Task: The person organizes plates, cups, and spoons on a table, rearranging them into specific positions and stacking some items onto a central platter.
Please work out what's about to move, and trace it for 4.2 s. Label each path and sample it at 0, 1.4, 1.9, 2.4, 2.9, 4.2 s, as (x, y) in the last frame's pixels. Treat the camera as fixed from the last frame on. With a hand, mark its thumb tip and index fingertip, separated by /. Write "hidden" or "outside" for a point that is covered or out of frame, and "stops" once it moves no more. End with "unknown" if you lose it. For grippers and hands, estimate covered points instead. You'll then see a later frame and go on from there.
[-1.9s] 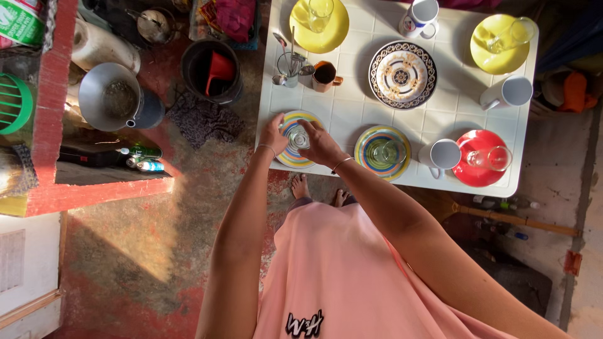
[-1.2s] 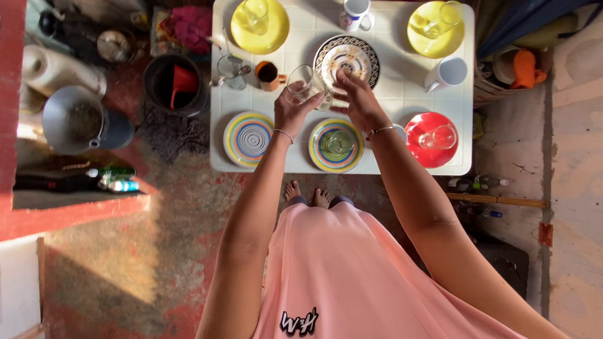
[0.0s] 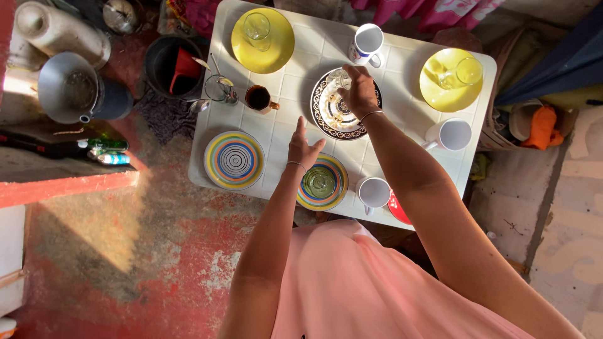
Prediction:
clear drinking glass: (319, 182) (328, 183) (323, 171) (366, 132) (376, 80) (381, 85)
left hand: (324, 140)/(299, 115) (336, 215)/(342, 174) (329, 196)/(320, 167) (342, 146)/(326, 133) (341, 134)/(325, 120) (341, 143)/(324, 128)
right hand: (340, 91)/(344, 65) (355, 154)/(362, 141) (355, 183)/(364, 172) (379, 150)/(381, 129) (376, 94)/(390, 64) (370, 97)/(391, 64)

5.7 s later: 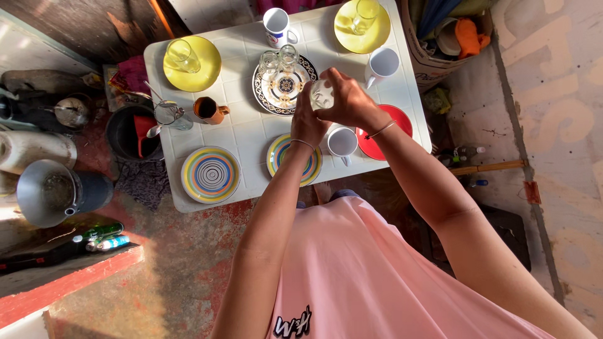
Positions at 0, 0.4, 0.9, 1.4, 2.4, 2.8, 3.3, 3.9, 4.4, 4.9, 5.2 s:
clear drinking glass: (322, 95) (296, 89) (308, 65) (292, 71) (297, 71) stops
clear drinking glass: (365, 16) (365, 16) (365, 16) (365, 16) (365, 16) (365, 16) (365, 16) (352, 21) (312, 43) (282, 90) (281, 91)
left hand: (331, 114)/(309, 81) (301, 91)/(300, 98) (295, 107)/(277, 109) (279, 110)/(261, 112) (279, 118)/(262, 113) (298, 113)/(284, 99) (327, 88)/(312, 74) (328, 79)/(310, 69) (330, 57)/(291, 31) (278, 78)/(287, 82) (258, 92)/(274, 103)
right hand: (317, 115)/(322, 76) (316, 86)/(307, 88) (309, 75)/(317, 49) (295, 85)/(294, 63) (302, 86)/(308, 56) (331, 80)/(339, 58) (369, 41)/(374, 16) (355, 25)/(354, 21) (331, 39)/(326, 35) (288, 105)/(290, 71) (270, 98)/(278, 74)

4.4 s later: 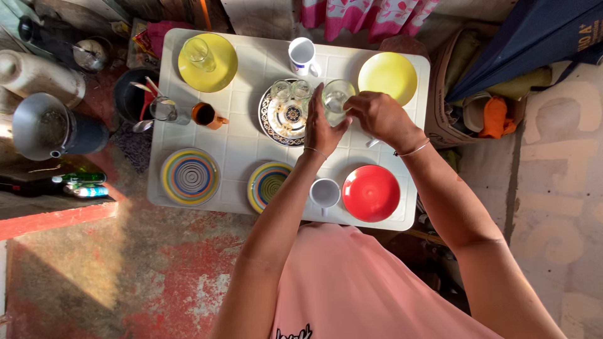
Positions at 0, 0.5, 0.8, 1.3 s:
clear drinking glass: (337, 99) (287, 132) (286, 127) (277, 114)
left hand: (348, 121)/(318, 85) (291, 124)/(300, 126) (268, 125)/(283, 133) (247, 144)/(257, 147)
right hand: (353, 114)/(348, 109) (290, 158)/(304, 124) (277, 139)/(293, 118) (268, 120)/(287, 113)

